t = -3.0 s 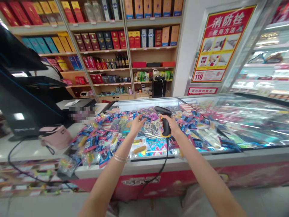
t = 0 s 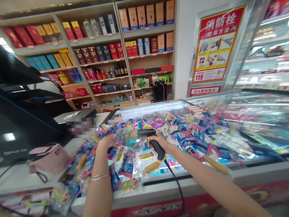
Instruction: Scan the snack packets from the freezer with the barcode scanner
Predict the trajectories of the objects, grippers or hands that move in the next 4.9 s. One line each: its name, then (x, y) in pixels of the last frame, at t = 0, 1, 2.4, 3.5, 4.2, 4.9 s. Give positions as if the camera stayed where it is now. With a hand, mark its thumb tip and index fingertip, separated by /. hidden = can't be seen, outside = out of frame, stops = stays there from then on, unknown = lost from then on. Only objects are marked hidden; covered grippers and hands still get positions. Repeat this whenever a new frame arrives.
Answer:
black and yellow barcode scanner: (154, 142) (157, 143) (158, 138) (239, 139) (240, 137) (159, 136)
blue and pink snack packet: (112, 142) (127, 127) (127, 127) (178, 127) (180, 124) hidden
left hand: (116, 147)/(114, 145) (125, 125)/(124, 127) (125, 124)/(125, 125) (183, 129)/(174, 123) (181, 126)/(178, 121) (115, 125)/(115, 124)
right hand: (149, 138)/(149, 141) (153, 138)/(151, 141) (154, 133)/(153, 136) (237, 132)/(232, 132) (239, 131)/(235, 130) (155, 130)/(155, 133)

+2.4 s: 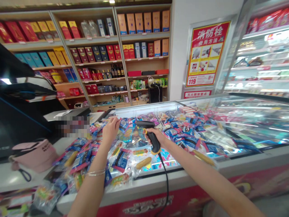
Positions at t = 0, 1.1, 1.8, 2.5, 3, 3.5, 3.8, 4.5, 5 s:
black and yellow barcode scanner: (151, 134) (224, 134) (225, 133) (152, 133) (139, 142) (140, 141) (142, 138) (144, 138) (145, 135)
blue and pink snack packet: (121, 124) (171, 125) (172, 122) hidden hidden hidden hidden hidden hidden
clear packet with yellow snack: hidden hidden hidden hidden hidden (110, 127) (120, 128) stops
left hand: (119, 121)/(119, 122) (175, 126)/(168, 122) (174, 123)/(171, 119) (109, 122)/(109, 122) (88, 135)/(83, 133) (107, 131)/(106, 127) (116, 130)/(118, 125) (116, 129)/(119, 122) (116, 130)/(119, 121)
right hand: (147, 130)/(146, 132) (222, 128)/(218, 128) (224, 127)/(221, 126) (149, 127)/(148, 130) (135, 137)/(134, 141) (136, 136)/(136, 140) (139, 133)/(138, 137) (140, 132)/(139, 136) (142, 130)/(142, 134)

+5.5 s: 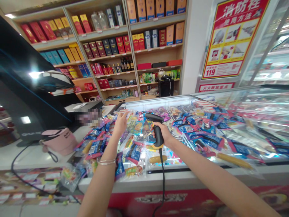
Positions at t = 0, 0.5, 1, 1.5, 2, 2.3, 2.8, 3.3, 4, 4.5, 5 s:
black and yellow barcode scanner: (157, 129) (200, 115) (258, 130) (255, 134) (241, 117) (182, 120) (163, 130) (161, 131) (162, 129) (162, 129) (165, 127)
clear packet with yellow snack: (130, 119) (154, 108) (179, 115) (181, 119) stops
clear packet with yellow snack: hidden hidden hidden hidden hidden hidden (134, 130) (131, 118) (132, 118) (132, 118) (136, 117)
left hand: (125, 118)/(129, 111) (150, 111)/(152, 98) (186, 122)/(183, 117) (188, 124)/(185, 119) (155, 113)/(153, 109) (131, 127)/(128, 126) (134, 136)/(135, 130) (132, 119)/(134, 114) (132, 118)/(133, 114) (132, 119)/(134, 115) (140, 118)/(139, 114)
right hand: (153, 123)/(153, 125) (194, 108)/(189, 110) (251, 122)/(247, 121) (251, 127)/(247, 126) (236, 109)/(229, 111) (175, 114)/(175, 116) (157, 128)/(158, 129) (155, 128)/(157, 130) (156, 126)/(157, 128) (155, 126)/(157, 128) (160, 122)/(160, 125)

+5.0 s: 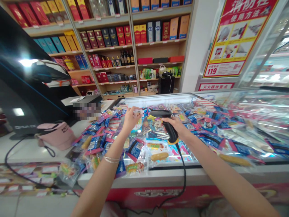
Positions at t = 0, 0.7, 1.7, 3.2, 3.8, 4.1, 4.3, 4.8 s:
black and yellow barcode scanner: (167, 125) (180, 129) (183, 132) (262, 140) (280, 135) (232, 119) (183, 118) (161, 131)
clear packet with yellow snack: (137, 113) (144, 114) (144, 115) (200, 124) (202, 126) stops
left hand: (141, 115)/(141, 110) (149, 115)/(148, 112) (149, 116)/(147, 114) (207, 126)/(198, 116) (201, 113)/(194, 109) (143, 105)/(142, 103) (125, 112)/(123, 108) (126, 120)/(128, 119)
right hand: (162, 119)/(163, 122) (176, 124)/(177, 132) (180, 127)/(179, 134) (255, 133)/(251, 133) (270, 129)/(265, 127) (227, 112)/(222, 114) (179, 112)/(177, 115) (156, 126)/(156, 132)

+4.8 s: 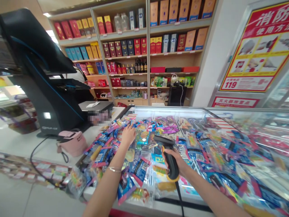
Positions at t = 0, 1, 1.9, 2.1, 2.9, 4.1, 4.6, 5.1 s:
black and yellow barcode scanner: (169, 156) (169, 157) (171, 158) (170, 158) (170, 158) (171, 157) (170, 157) (238, 159)
blue and pink snack packet: hidden (127, 127) (141, 134) (142, 134) (143, 135) hidden (142, 135) (167, 134)
left hand: (134, 132)/(136, 131) (131, 124)/(129, 122) (144, 131)/(144, 124) (145, 132)/(145, 125) (148, 137)/(148, 129) unknown
right hand: (164, 149)/(164, 155) (165, 149)/(163, 156) (166, 152)/(165, 156) (165, 153)/(165, 156) (165, 154)/(165, 157) (166, 154)/(166, 156) (165, 152)/(165, 154) (233, 153)/(227, 151)

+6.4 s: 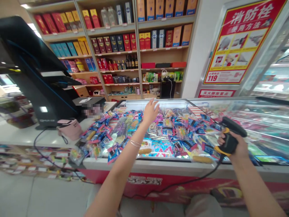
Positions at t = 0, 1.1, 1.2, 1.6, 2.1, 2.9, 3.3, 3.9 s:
black and yellow barcode scanner: (231, 137) (148, 133) (147, 133) (148, 133) (148, 132) stops
blue and pink snack packet: hidden hidden (111, 117) (114, 124) (131, 120) (132, 118) stops
left hand: (159, 105)/(159, 102) (114, 127)/(110, 123) (117, 121)/(113, 119) (114, 134)/(114, 128) (133, 120)/(133, 117) (134, 122)/(133, 116) stops
right hand: (227, 133)/(225, 132) (144, 129)/(145, 135) (144, 129)/(145, 134) (144, 129)/(144, 133) (145, 128)/(145, 132) (145, 128)/(145, 131) stops

